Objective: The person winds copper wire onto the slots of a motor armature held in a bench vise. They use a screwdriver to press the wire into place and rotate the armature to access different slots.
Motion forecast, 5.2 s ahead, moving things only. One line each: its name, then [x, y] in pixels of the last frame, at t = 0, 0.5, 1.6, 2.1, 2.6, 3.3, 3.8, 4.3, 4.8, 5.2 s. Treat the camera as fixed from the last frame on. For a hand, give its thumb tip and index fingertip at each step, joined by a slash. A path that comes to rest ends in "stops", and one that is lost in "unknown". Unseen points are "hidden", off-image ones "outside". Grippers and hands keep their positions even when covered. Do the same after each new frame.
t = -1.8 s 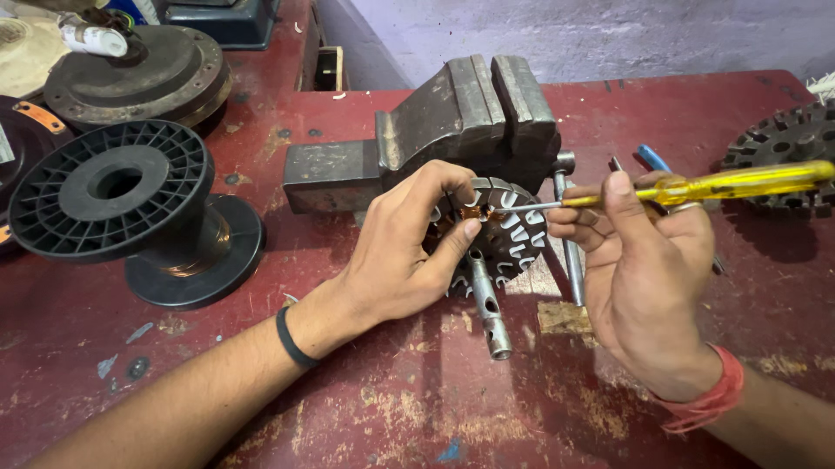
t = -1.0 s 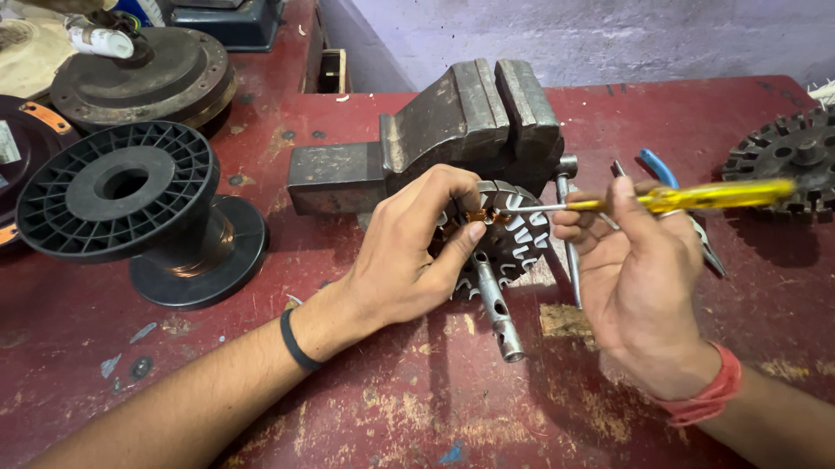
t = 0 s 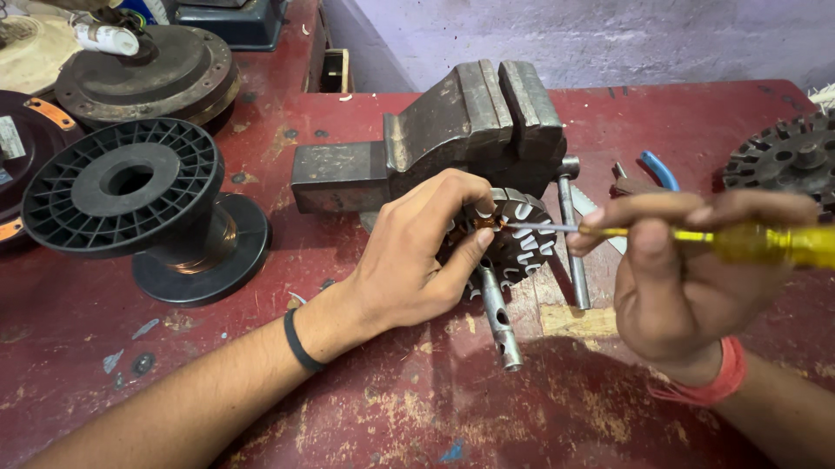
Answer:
slotted motor armature with shaft: [491, 249] [489, 244] [494, 255] [484, 244] [487, 243] [487, 252] [479, 267] [481, 266] [485, 263] [482, 252]
yellow-handled screwdriver: [733, 241] [742, 234] [719, 242] [749, 291] [708, 287] [775, 202] [682, 198] [676, 213] [570, 234] [565, 207]
left hand: [485, 232]/[481, 203] [486, 222]/[478, 202] [494, 242]/[520, 229] [477, 225]/[498, 217] [477, 224]/[499, 222] [503, 241]/[500, 178] [495, 272]/[524, 226] [499, 270]/[492, 234] [505, 259]/[489, 219] [485, 224]/[502, 209]
right hand: [659, 218]/[704, 205] [669, 222]/[718, 199] [627, 226]/[649, 198] [648, 251]/[692, 231] [622, 258]/[679, 242] [712, 181]/[747, 165] [627, 193]/[651, 181] [631, 204]/[645, 194] [521, 259]/[521, 238] [521, 237]/[516, 225]

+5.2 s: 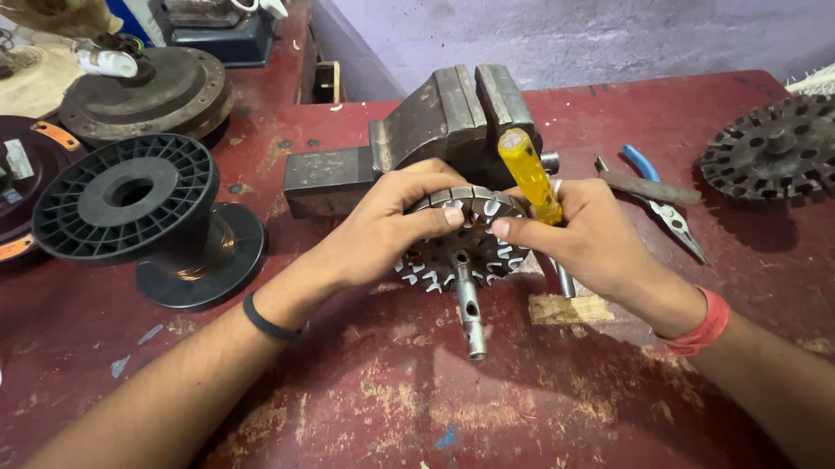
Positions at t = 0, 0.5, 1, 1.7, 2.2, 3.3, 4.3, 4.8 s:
slotted motor armature with shaft: [463, 245] [464, 241] [465, 234] [461, 232] [471, 242] [477, 244] [486, 251] [484, 250]
yellow-handled screwdriver: [541, 198] [715, 125] [724, 138] [651, 148] [608, 87] [636, 119] [680, 177] [673, 220]
left hand: [462, 217]/[479, 203] [466, 243]/[486, 192] [447, 214]/[474, 200] [455, 225]/[470, 208] [471, 243]/[487, 212] [470, 251]/[497, 209] [466, 263]/[503, 212] [465, 262]/[499, 211]
right hand: [501, 229]/[497, 218] [759, 97]/[695, 99] [641, 139]/[661, 104] [569, 147]/[591, 130] [549, 129]/[557, 113] [569, 150]/[568, 145] [608, 188]/[610, 174] [587, 216]/[596, 199]

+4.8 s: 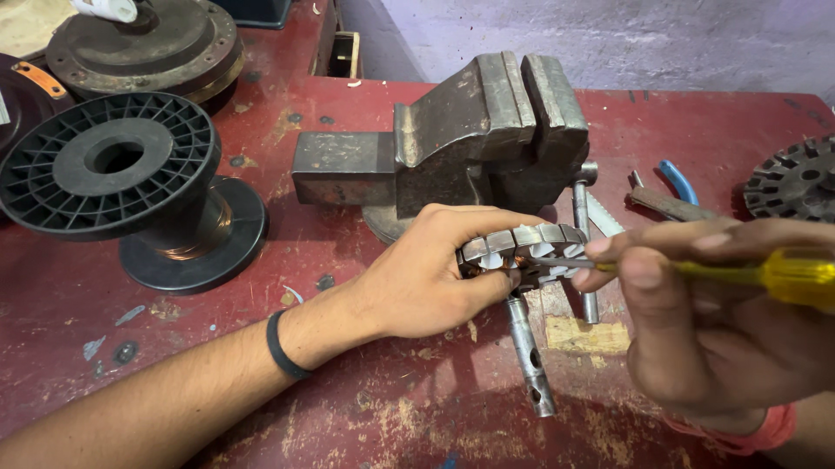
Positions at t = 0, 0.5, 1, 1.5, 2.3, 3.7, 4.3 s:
slotted motor armature with shaft: [519, 270] [517, 267] [515, 266] [518, 269] [503, 253] [498, 251] [496, 252]
yellow-handled screwdriver: [776, 276] [720, 363] [777, 218] [743, 204] [799, 333] [662, 365] [631, 369]
left hand: [497, 280]/[542, 228] [501, 275]/[542, 227] [520, 264]/[535, 227] [528, 271]/[546, 232] [510, 237]/[517, 210] [506, 232]/[510, 200] [506, 234]/[508, 208]
right hand: [660, 254]/[677, 235] [581, 333]/[515, 303] [668, 239]/[686, 195] [624, 243]/[651, 187] [662, 289]/[687, 267] [583, 268]/[564, 249] [552, 263]/[543, 249]

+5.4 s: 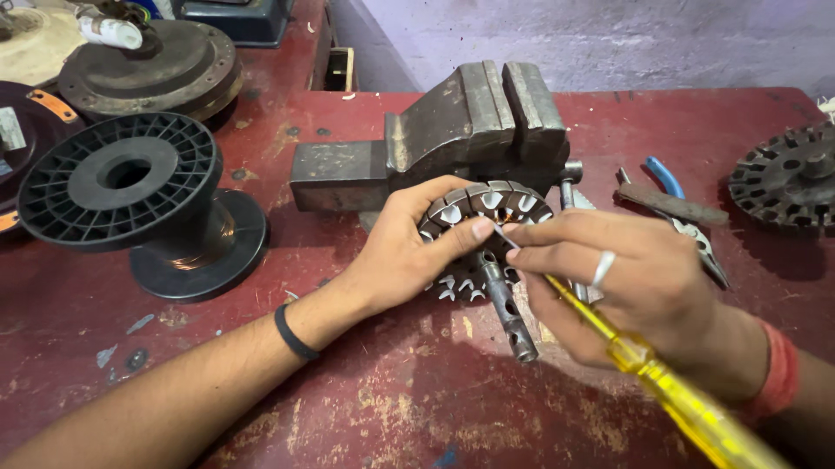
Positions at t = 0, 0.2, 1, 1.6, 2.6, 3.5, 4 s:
yellow-handled screwdriver: [630, 353] [707, 332] [657, 352] [660, 359] [653, 325] [706, 289] [627, 334]
right hand: [533, 270]/[522, 257] [561, 254]/[558, 228] [541, 280]/[541, 269] [542, 267]/[546, 262] [544, 254]/[538, 250] [555, 249]/[582, 236] [525, 250]/[537, 243]

